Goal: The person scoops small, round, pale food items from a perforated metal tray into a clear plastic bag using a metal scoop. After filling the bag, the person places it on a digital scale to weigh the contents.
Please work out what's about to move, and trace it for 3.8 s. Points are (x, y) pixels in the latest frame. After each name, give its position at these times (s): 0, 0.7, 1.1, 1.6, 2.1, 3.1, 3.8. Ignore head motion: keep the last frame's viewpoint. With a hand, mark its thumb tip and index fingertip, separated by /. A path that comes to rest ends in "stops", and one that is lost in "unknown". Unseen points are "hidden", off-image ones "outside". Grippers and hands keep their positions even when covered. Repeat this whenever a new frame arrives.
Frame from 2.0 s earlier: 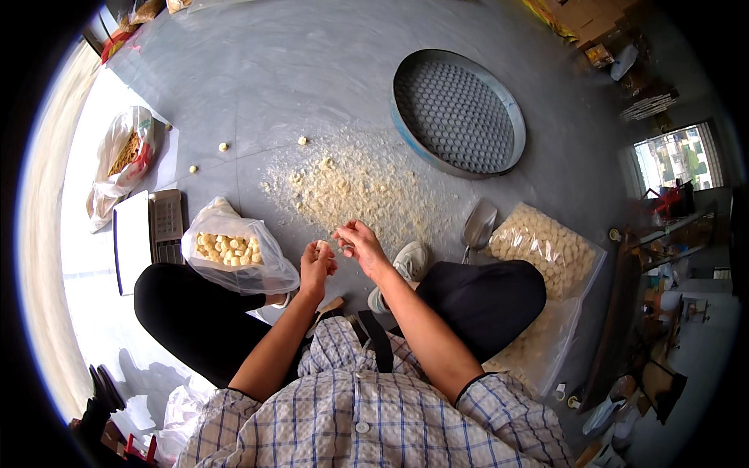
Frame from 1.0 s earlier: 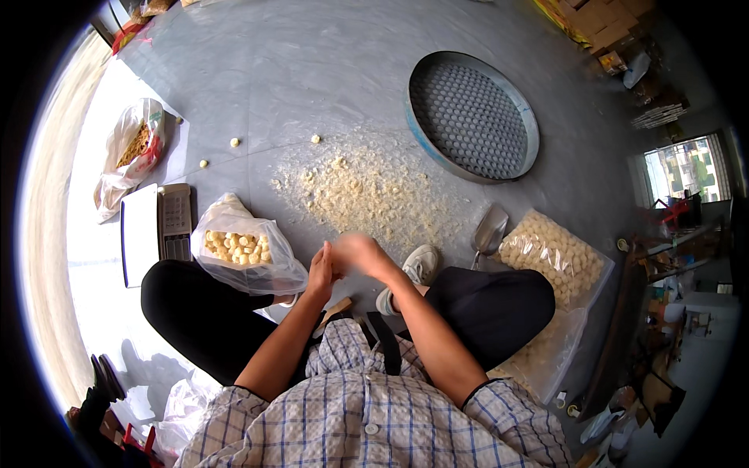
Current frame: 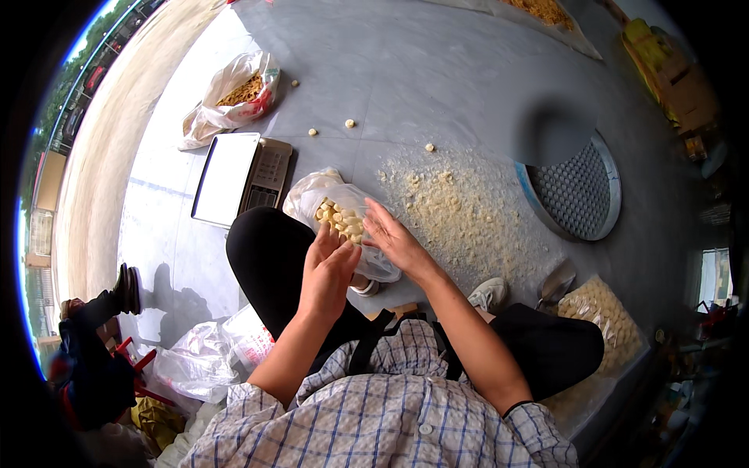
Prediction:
clear plastic bag of pale round pieces: (337, 219) (339, 225) (337, 224) (282, 167) (263, 193) (295, 187) (281, 172)
small pale round food piece: (350, 123) (350, 123) (350, 123) (350, 123) (350, 123) (350, 123) (325, 132)
left hand: (346, 241)/(332, 220) (308, 220)/(287, 217) (285, 209)/(277, 210) (201, 165)/(208, 175) (191, 215)/(193, 227) (291, 200)/(292, 193) (273, 193)/(275, 182)
right hand: (372, 219)/(371, 207) (384, 263)/(394, 257) (387, 253)/(389, 262) (324, 152)/(330, 168) (304, 126)/(309, 116) (426, 156)/(425, 148) (331, 135)/(325, 131)

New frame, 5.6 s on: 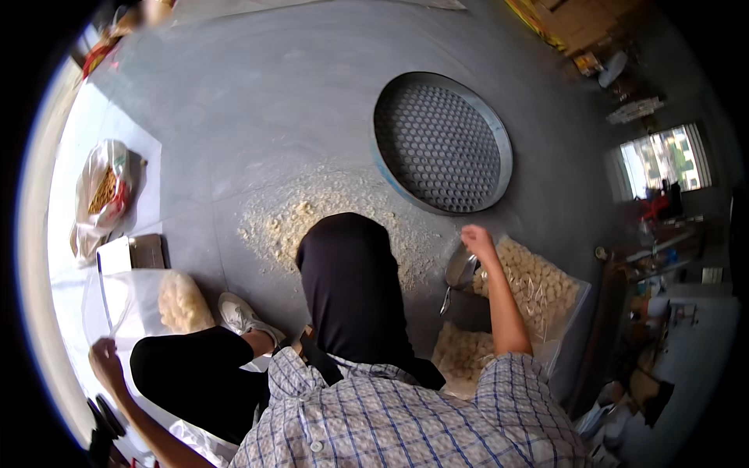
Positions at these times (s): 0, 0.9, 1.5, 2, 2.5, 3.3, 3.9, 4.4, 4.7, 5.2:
clear plastic bag of pale round pieces: (152, 310) (151, 287) (161, 273) (149, 301) (142, 313) (146, 322) (156, 323) (156, 320) (156, 317) (151, 309)
metal scoop: (459, 269) (455, 260) (360, 176) (163, 128) (137, 154) (158, 205) (201, 188) (208, 189) stops
small pale round food piece: (144, 161) (144, 161) (144, 161) (144, 161) (144, 161) (144, 161) (144, 161) (144, 161) (159, 170) (193, 190)
left hand: (109, 342)/(109, 342) (123, 335)/(125, 335) (138, 317)/(138, 317) (143, 356)/(146, 356) (139, 360)/(134, 357) (134, 374)/(132, 368) (137, 372)/(135, 367) (137, 371)/(135, 367) (137, 371)/(135, 366) (146, 370)/(143, 365)
right hand: (450, 227)/(450, 223) (434, 285)/(429, 293) (413, 231)/(419, 236) (209, 115)/(216, 101) (159, 152)/(156, 139) (184, 181)/(175, 176) (242, 181)/(245, 186) (242, 234)/(226, 233) (256, 246)/(251, 243) (111, 250)/(106, 228)

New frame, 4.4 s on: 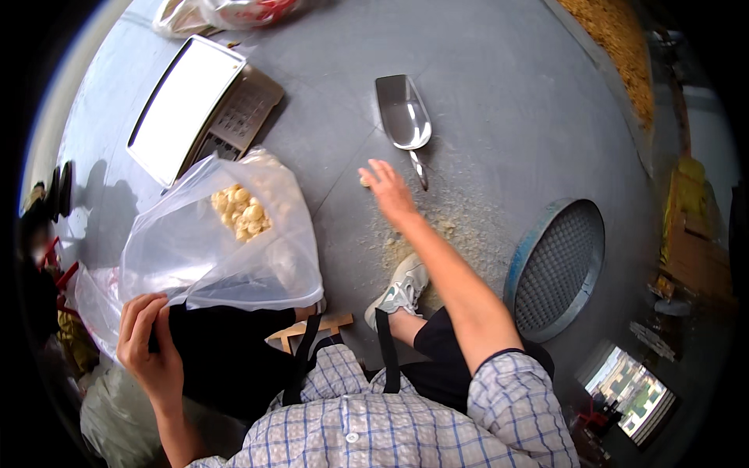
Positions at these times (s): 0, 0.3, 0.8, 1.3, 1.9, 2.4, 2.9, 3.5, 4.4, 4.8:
clear plastic bag of pale round pieces: (228, 234) (231, 229) (228, 229) (250, 238) (130, 253) (84, 311) (113, 244) (107, 240) (118, 231) (118, 231)
small pale round food piece: (364, 181) (361, 179) (334, 164) hidden hidden hidden hidden hidden hidden hidden
left hand: (160, 309)/(160, 304) (161, 310)/(162, 304) (178, 319)/(179, 315) (213, 346)/(213, 339) (75, 315)/(75, 313) unknown
right hand: (380, 186)/(368, 169) (376, 203)/(374, 195) (306, 195)/(347, 137) (322, 231)/(339, 220) (106, 233)/(127, 244) (32, 276)/(42, 269) (108, 193)/(103, 173) (456, 247)/(449, 231) (488, 263)/(480, 246) (497, 339)/(491, 306)

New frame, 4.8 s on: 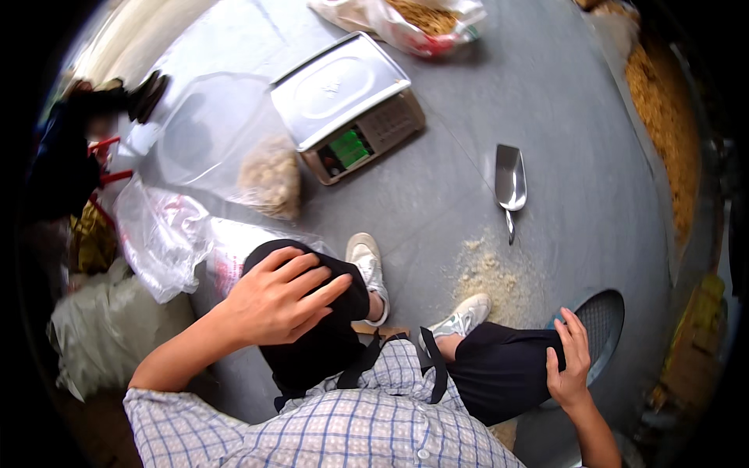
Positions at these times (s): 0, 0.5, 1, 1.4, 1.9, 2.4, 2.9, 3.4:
left hand: (320, 307)/(341, 277) (315, 251)/(335, 232) (318, 330)/(337, 306) (360, 433)/(330, 386) outside outside outside/(412, 451) (370, 406)/(366, 387)
right hand: (555, 350)/(559, 323) (572, 333)/(563, 319) (565, 346)/(548, 329) (530, 430)/(528, 411) (575, 443)/(568, 431) (610, 416)/(605, 408) (579, 345)/(564, 332) (483, 230)/(469, 223)

